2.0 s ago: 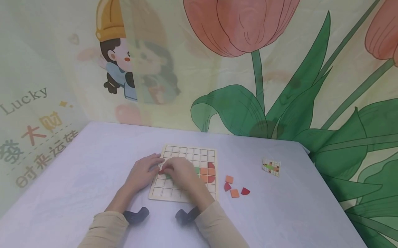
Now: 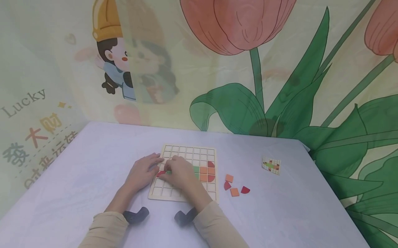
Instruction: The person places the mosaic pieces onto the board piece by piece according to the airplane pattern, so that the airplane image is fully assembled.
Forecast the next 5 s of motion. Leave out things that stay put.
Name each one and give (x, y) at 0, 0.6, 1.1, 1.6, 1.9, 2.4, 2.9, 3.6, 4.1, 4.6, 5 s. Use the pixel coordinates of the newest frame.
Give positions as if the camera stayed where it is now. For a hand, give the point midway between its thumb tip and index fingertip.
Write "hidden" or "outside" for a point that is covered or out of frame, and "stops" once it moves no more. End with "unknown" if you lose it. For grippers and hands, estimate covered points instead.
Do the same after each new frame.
orange square tile: (229, 178) (229, 178) (229, 178) (229, 178) (229, 178) (228, 171) (226, 166) (227, 164) (226, 162) (218, 157) (202, 155)
right hand: (161, 175) (161, 175) (169, 168) (215, 159) (229, 170) (228, 170) (225, 167) (226, 166) (225, 162) (216, 157) (199, 155)

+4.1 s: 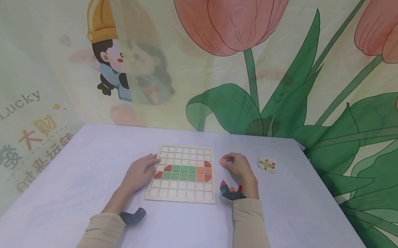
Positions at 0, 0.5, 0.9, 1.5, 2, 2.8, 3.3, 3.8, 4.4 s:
orange square tile: (223, 161) (214, 157) (198, 155) (185, 161) stops
right hand: (222, 162) (212, 157) (196, 155) (184, 161) stops

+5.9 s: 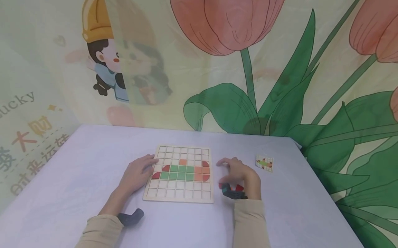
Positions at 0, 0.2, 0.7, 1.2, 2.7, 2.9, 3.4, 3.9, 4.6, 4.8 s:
red quarter-circle tile: (221, 185) (221, 185) (219, 171) (217, 164) (185, 155) stops
right hand: (217, 175) (217, 173) (218, 170) (215, 165) (187, 154) (185, 155) stops

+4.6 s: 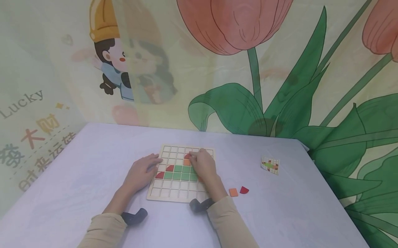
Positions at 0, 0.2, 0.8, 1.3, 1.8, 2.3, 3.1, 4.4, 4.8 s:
orange square tile: (234, 192) (234, 192) (234, 192) (234, 192) (234, 192) (234, 192) (231, 190) (226, 168) (226, 167)
right hand: (188, 156) (188, 156) (188, 156) (188, 158) (192, 152) (216, 150) (229, 173) (226, 169) (225, 168)

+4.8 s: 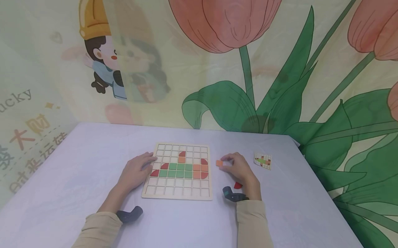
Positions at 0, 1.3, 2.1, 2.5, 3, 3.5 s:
orange square tile: (220, 163) (217, 160) (197, 166) (184, 174) (181, 182) (180, 182)
right hand: (219, 165) (217, 162) (195, 168) (184, 177) (182, 184) (182, 183)

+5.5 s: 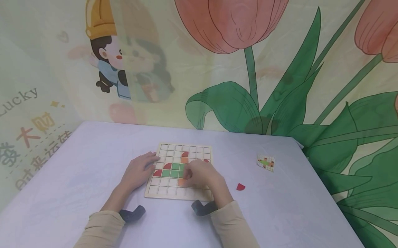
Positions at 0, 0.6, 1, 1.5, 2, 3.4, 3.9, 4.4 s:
red quarter-circle tile: (241, 187) (241, 187) (241, 187) (241, 187) hidden (225, 174) (226, 173) (224, 170)
right hand: (185, 183) (185, 183) (185, 182) (184, 183) (207, 176) (223, 172) (224, 176) (220, 174)

